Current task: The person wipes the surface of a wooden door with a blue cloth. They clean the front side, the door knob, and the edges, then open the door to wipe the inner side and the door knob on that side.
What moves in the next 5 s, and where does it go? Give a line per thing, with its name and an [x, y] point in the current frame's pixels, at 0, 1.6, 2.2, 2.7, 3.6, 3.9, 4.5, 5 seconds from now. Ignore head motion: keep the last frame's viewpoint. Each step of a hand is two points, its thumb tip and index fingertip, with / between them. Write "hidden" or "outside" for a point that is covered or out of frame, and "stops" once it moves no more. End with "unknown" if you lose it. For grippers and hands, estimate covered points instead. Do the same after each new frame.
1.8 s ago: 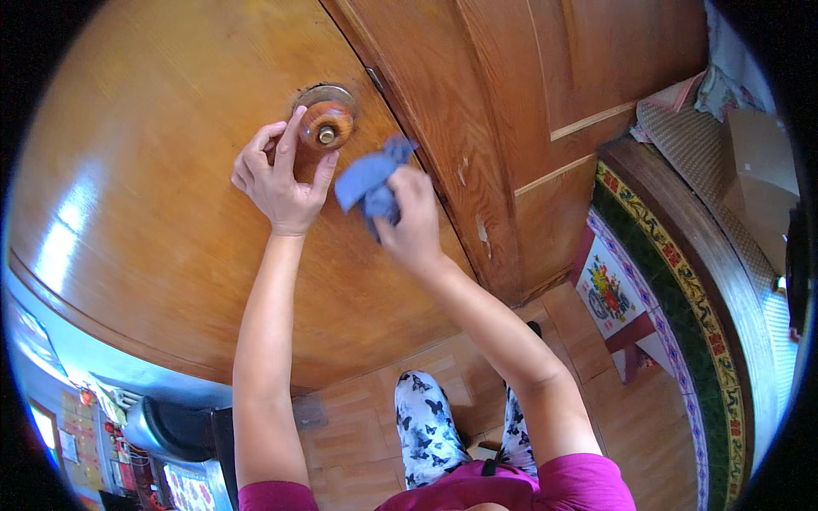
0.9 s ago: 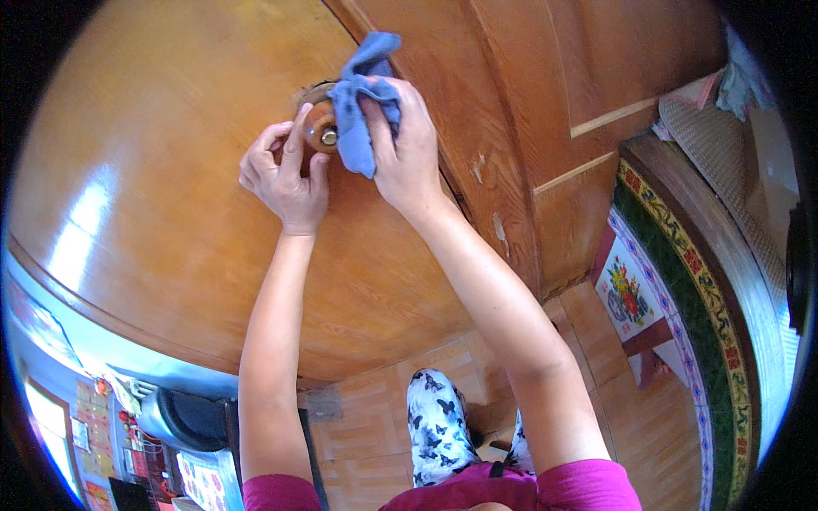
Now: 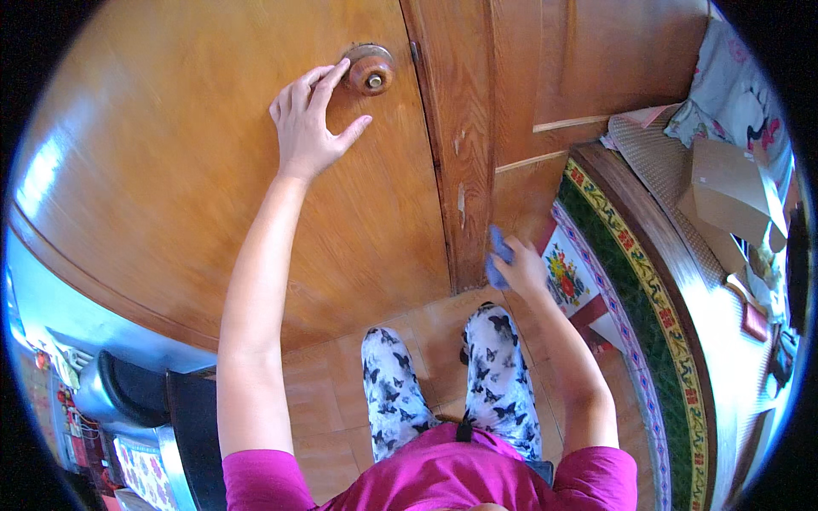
blue cloth: [497, 257] hidden [498, 261] [468, 364] [432, 423] [424, 419] [407, 399] [390, 442]
wooden door with round knobs: [243, 185] [360, 195] [274, 285] [231, 317] [194, 459] [194, 459] [194, 459] [208, 456]
left hand: [369, 116]/[349, 62] [340, 74]/[321, 61] [291, 257]/[244, 247] [354, 451]/[245, 463] [511, 445]/[505, 437] [526, 449]/[521, 448] [483, 468]/[455, 493] [437, 507]/outside
right hand: [496, 260]/[508, 247] [556, 426]/[561, 430] [506, 252]/[499, 249] [452, 357]/[438, 355] [419, 425]/[416, 421] [409, 417]/[404, 417] [404, 391]/[394, 389] [400, 448]/[380, 429]

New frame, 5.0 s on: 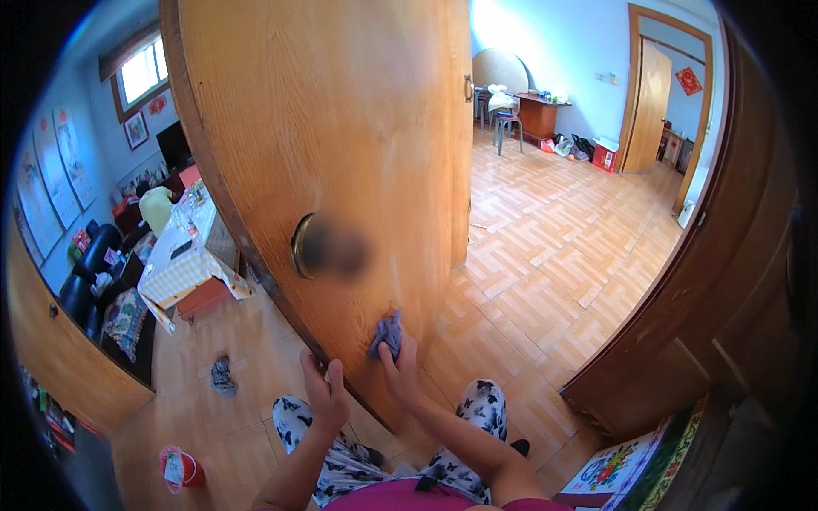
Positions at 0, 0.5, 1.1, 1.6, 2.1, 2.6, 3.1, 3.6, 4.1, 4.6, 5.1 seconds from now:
blue cloth: [386, 336] [430, 359] hidden hidden hidden [514, 474] [476, 456] [448, 441] [458, 365] [474, 251] [476, 37]
wooden door with round knobs: [339, 185] [324, 195] [335, 242] [328, 271] [322, 238] hidden hidden hidden [304, 174] [310, 155] [320, 166]
small low stool: [398, 449] [398, 449] [398, 449] [398, 449] [432, 445] [470, 437] [376, 432] hidden hidden hidden hidden
left hand: [338, 364]/[319, 345] [251, 299]/[247, 286] [215, 246]/[220, 243] [191, 244]/[191, 243] [163, 250]/[160, 247] unknown
right hand: [382, 345]/[396, 325] [429, 357]/[435, 337] outside [446, 501]/[453, 504] [434, 491]/[440, 494] [456, 485]/[460, 490] [434, 460]/[438, 466] [431, 426]/[436, 433] [464, 355]/[461, 354] [493, 246]/[482, 243] [479, 38]/[488, 28]

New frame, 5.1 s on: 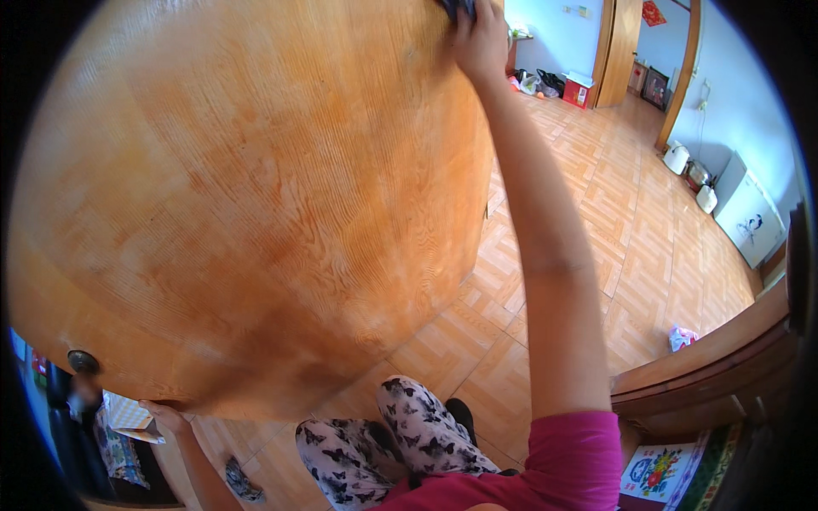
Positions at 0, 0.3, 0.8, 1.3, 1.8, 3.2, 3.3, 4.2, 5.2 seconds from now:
blue cloth: [458, 8] [475, 183] outside [442, 226] outside [477, 0] outside [475, 73] [467, 180]
wooden door with round knobs: [268, 204] [268, 206] [259, 208] [263, 181] [248, 194] [260, 193] [259, 194] [260, 208] [248, 194]
left hand: [138, 402]/[141, 388] [141, 402]/[143, 390] [142, 398]/[136, 394] [144, 389]/[142, 379] [155, 400]/[150, 393] [166, 390]/[162, 383] [163, 390]/[157, 384] [161, 398]/[154, 395] [145, 388]/[140, 382]
right hand: [464, 9]/outside [464, 199]/[478, 188] outside [434, 233]/[454, 221] outside [451, 4]/outside outside [455, 74]/[469, 71] [448, 177]/[471, 178]

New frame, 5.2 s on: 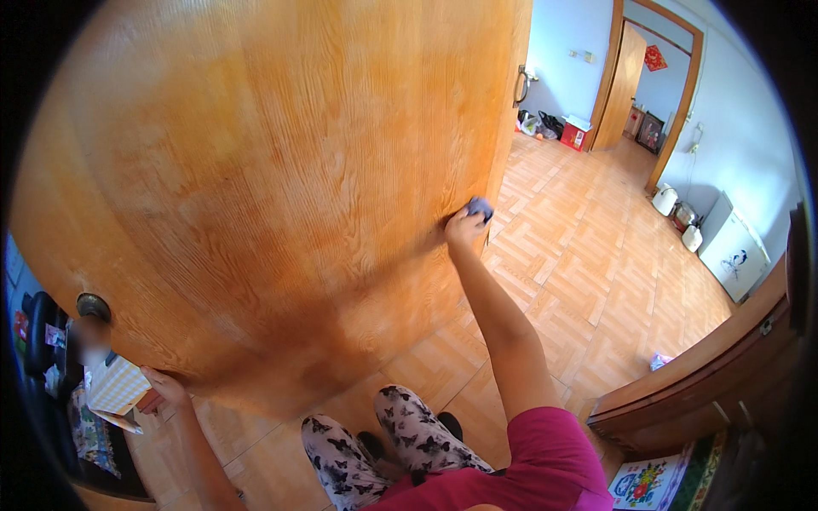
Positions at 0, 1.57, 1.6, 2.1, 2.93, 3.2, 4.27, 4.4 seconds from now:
blue cloth: [478, 210] [416, 223] [417, 237] [368, 48] [347, 27] [349, 214] [319, 182] [348, 30]
wooden door with round knobs: [275, 198] [275, 232] [275, 227] [270, 236] [273, 227] [264, 232] [270, 241] [270, 244]
left hand: [145, 367]/[139, 361] [154, 366]/[149, 361] [152, 365]/[147, 361] [150, 370]/[145, 366] [157, 365]/[155, 358] [153, 365]/[149, 359] [162, 357]/[166, 351] [161, 359]/[166, 351]
right hand: [462, 205]/[482, 208] [406, 230]/[425, 212] [404, 250]/[423, 232] [365, 26]/[386, 2] [343, 13]/outside [354, 231]/[349, 212] [336, 193]/[324, 183] [340, 48]/[354, 24]

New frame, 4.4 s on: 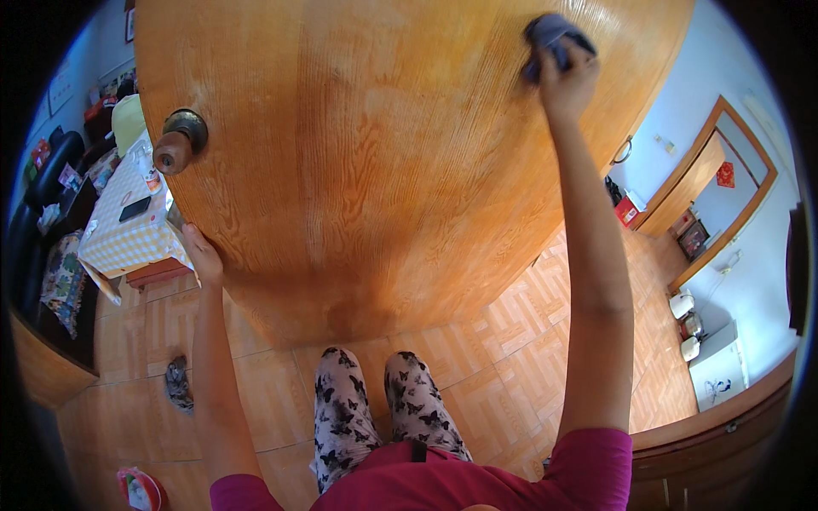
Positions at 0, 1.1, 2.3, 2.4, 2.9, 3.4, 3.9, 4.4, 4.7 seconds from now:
blue cloth: [553, 42] [281, 153] hidden hidden [181, 87] [282, 234] [152, 179] [236, 255] [212, 229]
wooden door with round knobs: [383, 166] [396, 108] [398, 68] [384, 73] [391, 79] [378, 92] [383, 86] [360, 126] [360, 126]
left hand: [192, 228]/[198, 223] [197, 234]/[203, 227] [209, 250]/[212, 241] [211, 251]/[213, 242] [205, 240]/[209, 230] [228, 277]/[216, 268] [114, 181]/[128, 148] [252, 261]/[250, 237] [201, 216]/[192, 205]
right hand: [541, 51]/[559, 40] [306, 180]/[290, 167] unknown

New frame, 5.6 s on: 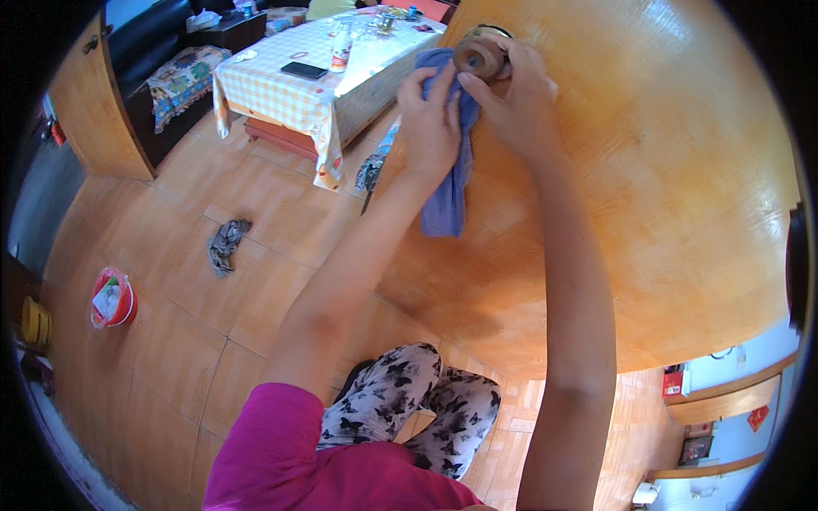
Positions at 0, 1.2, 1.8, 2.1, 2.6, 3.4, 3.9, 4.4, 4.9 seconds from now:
blue cloth: [447, 147] [386, 197] [414, 132] [413, 149] [384, 229] [368, 232] [383, 202] [346, 257] [368, 264]
wooden door with round knobs: [594, 198] [560, 212] [568, 213] [563, 210] [561, 216] [540, 242] [543, 237] [530, 250] [536, 258]
left hand: [454, 103]/[454, 71] [388, 207]/[385, 174] [437, 138]/[405, 110] [430, 148]/[420, 115] [396, 232]/[377, 225] [375, 230]/[367, 224] [405, 207]/[397, 198] [348, 258]/[347, 260] [373, 260]/[371, 260]
right hand: [464, 74]/[484, 38] [625, 265]/[641, 262] [622, 260]/[638, 253] [624, 261]/[639, 256] [622, 259]/[637, 252] [633, 260]/[649, 257] [633, 258]/[649, 255] [642, 259]/[659, 256] [634, 270]/[659, 263]

